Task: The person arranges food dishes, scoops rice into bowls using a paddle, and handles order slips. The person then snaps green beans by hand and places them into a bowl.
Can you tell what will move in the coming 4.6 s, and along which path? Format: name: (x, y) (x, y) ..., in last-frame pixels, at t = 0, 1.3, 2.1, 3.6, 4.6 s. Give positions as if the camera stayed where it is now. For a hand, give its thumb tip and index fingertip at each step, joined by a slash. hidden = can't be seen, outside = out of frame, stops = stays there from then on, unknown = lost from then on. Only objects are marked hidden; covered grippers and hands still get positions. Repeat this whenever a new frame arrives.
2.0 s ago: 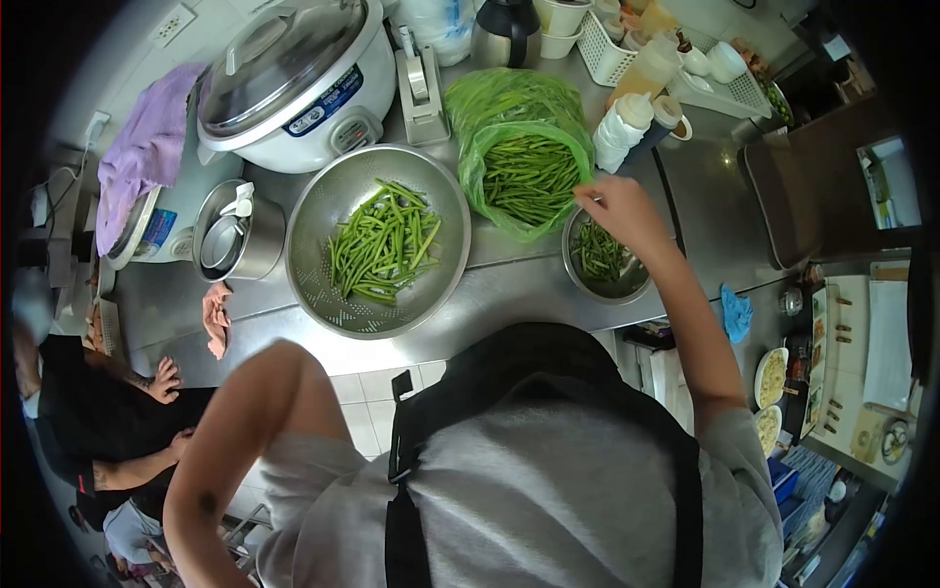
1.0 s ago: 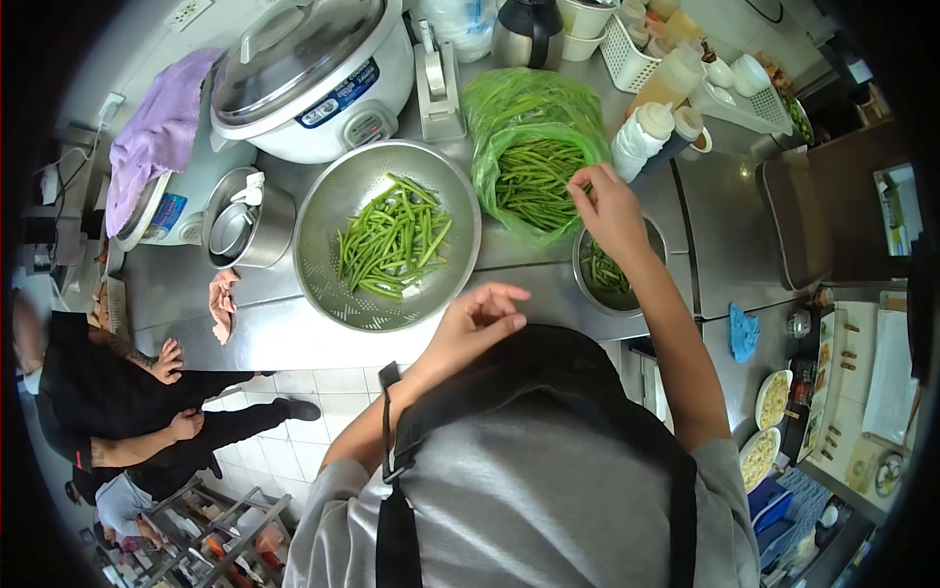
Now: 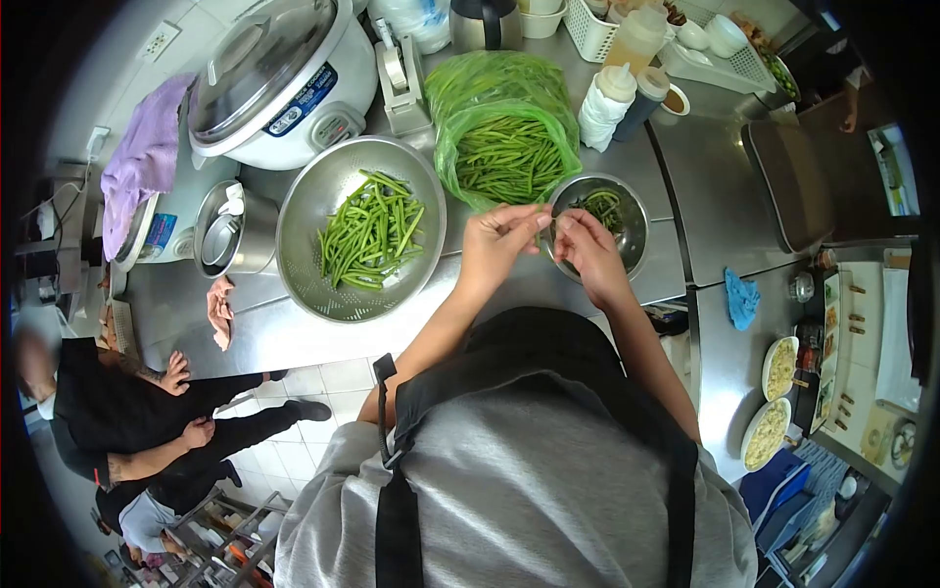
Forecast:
green bean: (549, 219) (546, 185) (518, 190) (484, 221) (509, 196)
left hand: (542, 218)/(546, 207) (552, 189)/(556, 178) (497, 203)/(499, 188) (496, 221)/(501, 225) (516, 206)/(523, 182)
right hand: (567, 219)/(555, 219) (632, 205)/(617, 213) (557, 200)/(548, 185) (599, 210)/(587, 211) (534, 164)/(543, 160)

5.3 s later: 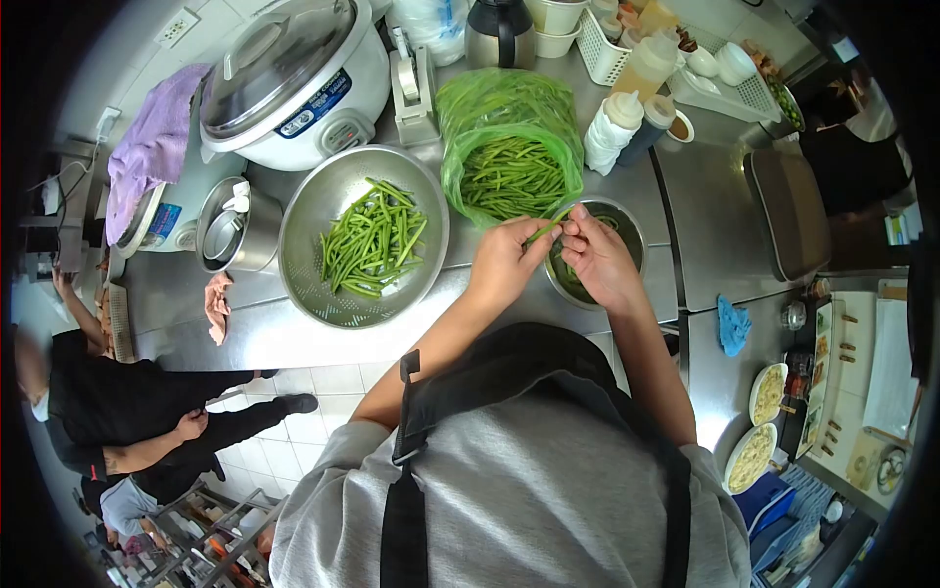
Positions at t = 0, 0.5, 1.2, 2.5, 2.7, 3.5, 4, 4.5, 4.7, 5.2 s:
green bean: (548, 228) (542, 237) (537, 248) (529, 267) (533, 264) hidden hidden hidden hidden hidden
small bunch of green beans: hidden hidden hidden hidden hidden (523, 160) (576, 188) (576, 226) (578, 230) (544, 221)
left hand: (552, 236)/(551, 227) (534, 249)/(540, 231) (541, 216)/(548, 208) (535, 238)/(546, 264) (537, 236)/(551, 256) (450, 208)/(434, 171) (570, 202)/(574, 191) (560, 226)/(564, 216) (565, 244)/(569, 235) (549, 208)/(565, 210)
right hand: (582, 209)/(573, 223) (574, 240)/(575, 238) (564, 267)/(559, 265) (530, 287)/(534, 282) (533, 290)/(531, 290) (521, 161)/(525, 153) (588, 192)/(593, 180) (595, 239)/(598, 237) (612, 228)/(601, 236) (584, 253)/(586, 246)

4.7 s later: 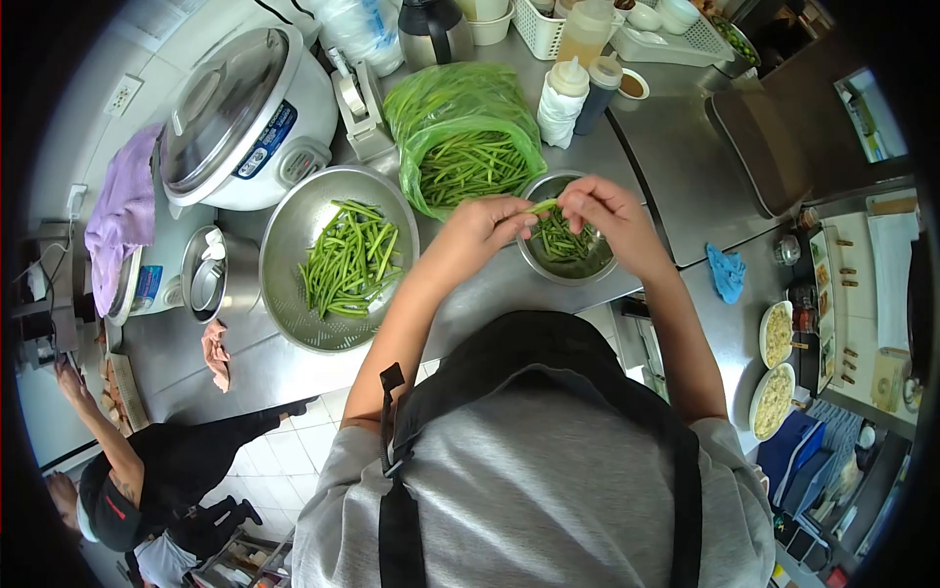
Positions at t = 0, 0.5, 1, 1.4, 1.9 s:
small bunch of green beans: (540, 207) (505, 206) (501, 207) (506, 217) (514, 233)
left hand: (530, 224)/(533, 215) (507, 192)/(524, 190) (502, 194)/(512, 191) (491, 214)/(470, 166) (511, 254)/(517, 222)
right hand: (573, 198)/(565, 208) (553, 229)/(555, 222) (521, 239)/(513, 238) stops

